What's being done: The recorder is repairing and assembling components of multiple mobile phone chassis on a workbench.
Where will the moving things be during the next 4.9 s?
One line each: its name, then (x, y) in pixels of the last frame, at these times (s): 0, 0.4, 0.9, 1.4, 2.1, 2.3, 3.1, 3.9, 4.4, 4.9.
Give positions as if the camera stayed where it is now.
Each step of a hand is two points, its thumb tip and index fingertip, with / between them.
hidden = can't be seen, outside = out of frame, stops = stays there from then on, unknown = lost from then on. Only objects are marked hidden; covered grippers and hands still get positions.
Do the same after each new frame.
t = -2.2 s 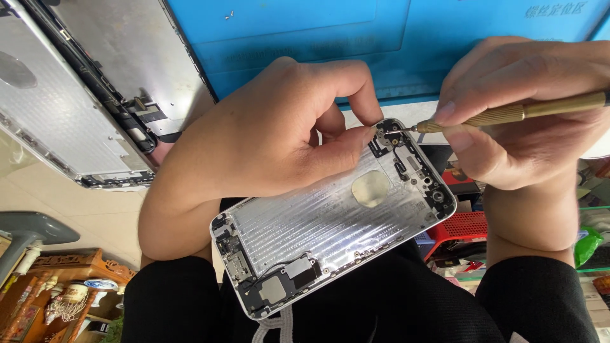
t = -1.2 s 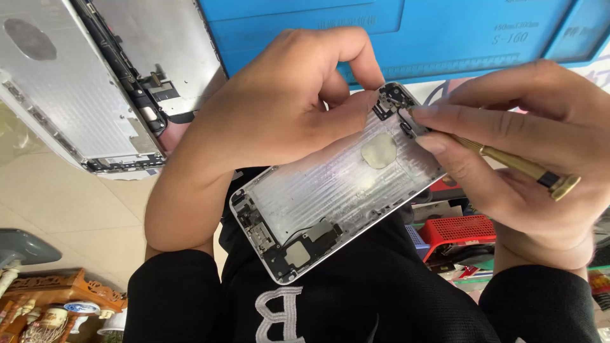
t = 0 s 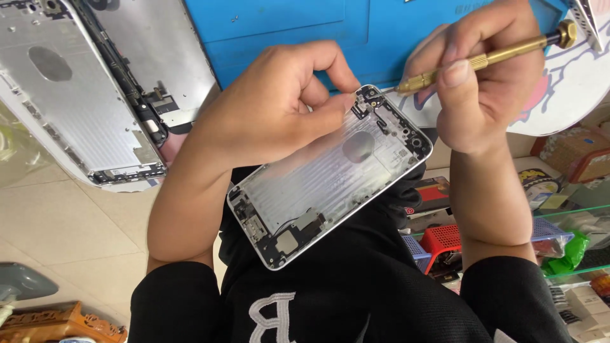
silver phone chassis with speaker module: (330, 176) (337, 174) (336, 171) (338, 172) (340, 170) (342, 169) (336, 171) (332, 170) (331, 166) (341, 155)
brass screwdriver with black collar: (481, 61) (475, 49) (463, 50) (460, 54) (460, 57) (462, 63) (456, 115) (437, 119) (429, 133) (530, 33)
left hand: (348, 106)/(342, 99) (355, 98)/(347, 87) (356, 94)/(348, 82) (357, 95)/(349, 84) (359, 93)/(349, 82) (358, 91)/(349, 80) (350, 96)/(342, 86) (345, 97)/(338, 92) (344, 96)/(337, 87) (352, 92)/(340, 82)
right hand: (449, 59)/(455, 54) (454, 69)/(447, 60) (433, 69)/(433, 63) (431, 69)/(431, 62) (430, 73)/(437, 56) (428, 81)/(440, 60) (387, 132)/(405, 97) (414, 133)/(446, 110) (426, 136)/(436, 127) (558, 39)/(543, 32)

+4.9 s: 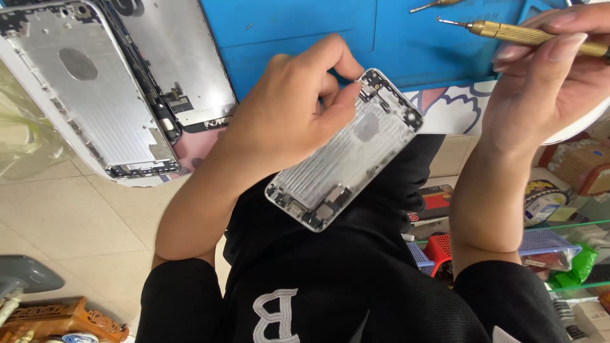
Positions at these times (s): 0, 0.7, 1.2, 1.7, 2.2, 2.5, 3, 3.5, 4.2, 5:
silver phone chassis with speaker module: (344, 150) (347, 80) (348, 77) (353, 76) (356, 52) (350, 37) (358, 23) stops
brass screwdriver with black collar: (534, 37) (513, 34) (505, 34) (506, 35) (503, 35) (503, 35) (507, 33) (509, 56) stops
left hand: (357, 89)/(346, 78) (348, 17)/outside (354, 16)/outside (356, 17)/outside outside outside outside (430, 71)/(448, 42) (428, 59)/(434, 51) (427, 71)/(445, 33)
right hand: (561, 43)/(546, 36) (540, 29)/(537, 30) (529, 28)/(528, 31) (527, 30)/(531, 30) (525, 30)/(529, 29) (528, 29)/(533, 26) (529, 32)/(534, 25) (540, 53)/(534, 41) (540, 59)/(531, 42) (537, 50)/(533, 42)

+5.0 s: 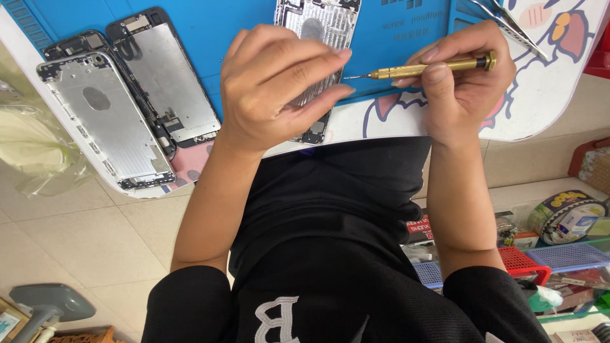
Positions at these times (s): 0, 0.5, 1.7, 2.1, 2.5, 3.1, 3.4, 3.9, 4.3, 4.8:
brass screwdriver with black collar: (421, 70) (432, 56) (420, 62) (372, 13) (356, 8) (352, 11) (351, 12) stops
left hand: (348, 90)/(343, 61) (283, 29)/outside (285, 17)/(274, 1) (282, 12)/outside (277, 18)/(278, 4) (276, 20)/outside stops
right hand: (433, 65)/(441, 58) (447, 50)/(452, 47) (424, 55)/(439, 48) (384, 17)/(400, 15) (357, 10)/outside (353, 16)/outside (350, 15)/outside (355, 20)/(346, 0) (358, 24)/(347, 2) (352, 21)/outside

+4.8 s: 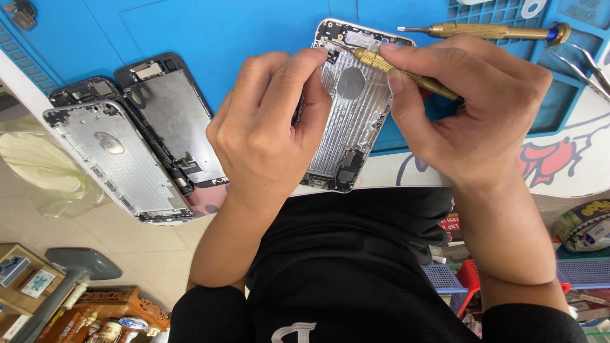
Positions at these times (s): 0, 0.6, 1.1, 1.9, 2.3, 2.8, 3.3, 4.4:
brass screwdriver with black collar: (402, 72) (402, 74) (401, 74) (412, 71) (420, 79) (426, 107) (435, 98) (467, 79)
left hand: (308, 69)/(316, 52) (312, 70)/(318, 55) (314, 70)/(319, 57) (320, 65)/(313, 50) (320, 74)/(311, 67) (357, 108)/(347, 98) (354, 109)/(340, 100) (357, 103)/(346, 97)
right hand: (405, 77)/(400, 55) (405, 74)/(399, 56) (406, 80)/(396, 61) (419, 76)/(408, 56) (430, 84)/(417, 65) (432, 102)/(417, 91) (438, 93)/(426, 80) (463, 83)/(452, 72)

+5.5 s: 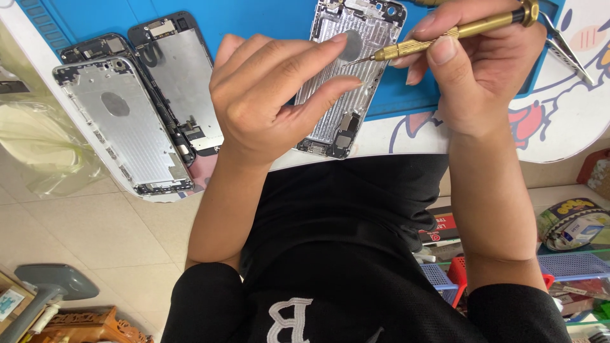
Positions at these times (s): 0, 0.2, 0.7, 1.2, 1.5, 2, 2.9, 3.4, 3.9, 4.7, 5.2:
silver phone chassis with speaker module: (346, 75) (346, 75) (346, 75) (346, 75) (346, 75) (346, 75) (346, 75) (336, 83) (334, 79) (336, 79) (344, 84)
brass screwdriver with black collar: (443, 38) (442, 38) (443, 40) (442, 40) (443, 40) (444, 40) (443, 41) (447, 26) (428, 33) hidden hidden
left hand: (358, 77)/(337, 45) (353, 71)/(337, 56) (350, 66)/(339, 59) (353, 63)/(341, 60) (351, 66)/(339, 64) (356, 69)/(348, 65) (355, 73)/(342, 66) (319, 52)/(303, 20) (311, 34)/(292, 44) (307, 41)/(294, 59) (314, 45)/(304, 55)
right hand: (442, 41)/(434, 36) (442, 39)/(433, 36) (441, 40)/(432, 37) (440, 41)/(431, 38) (440, 42)/(432, 38) (440, 41)/(431, 40) (441, 42)/(431, 41) (453, 35)/(435, 31) (453, 39)/(436, 37) (439, 38)/(426, 40) (443, 46)/(428, 44)

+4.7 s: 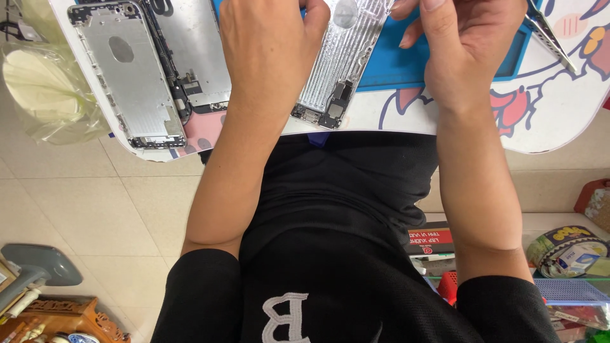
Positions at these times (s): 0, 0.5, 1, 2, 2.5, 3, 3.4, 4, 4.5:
silver phone chassis with speaker module: (337, 46) (345, 51) (348, 81) (342, 64) (346, 67) (343, 65) (339, 72) (317, 104) (318, 105)
brass screwdriver with black collar: hidden hidden (465, 5) outside (426, 5) (419, 7) (423, 17) (462, 29) (441, 35)
left hand: outside/(299, 16) (318, 2)/(308, 12) (345, 16)/(342, 15) (355, 10)/(344, 15) (357, 16)/(350, 13) (357, 16)/(354, 5) (361, 21)/(357, 20) (351, 53)/(346, 60) (352, 54)/(352, 61)
right hand: outside outside/(424, 1) (452, 5)/outside (439, 6)/outside (433, 18)/outside (424, 20)/(430, 7) (434, 28)/(442, 12) (434, 45)/(443, 22) (409, 52)/(417, 28)

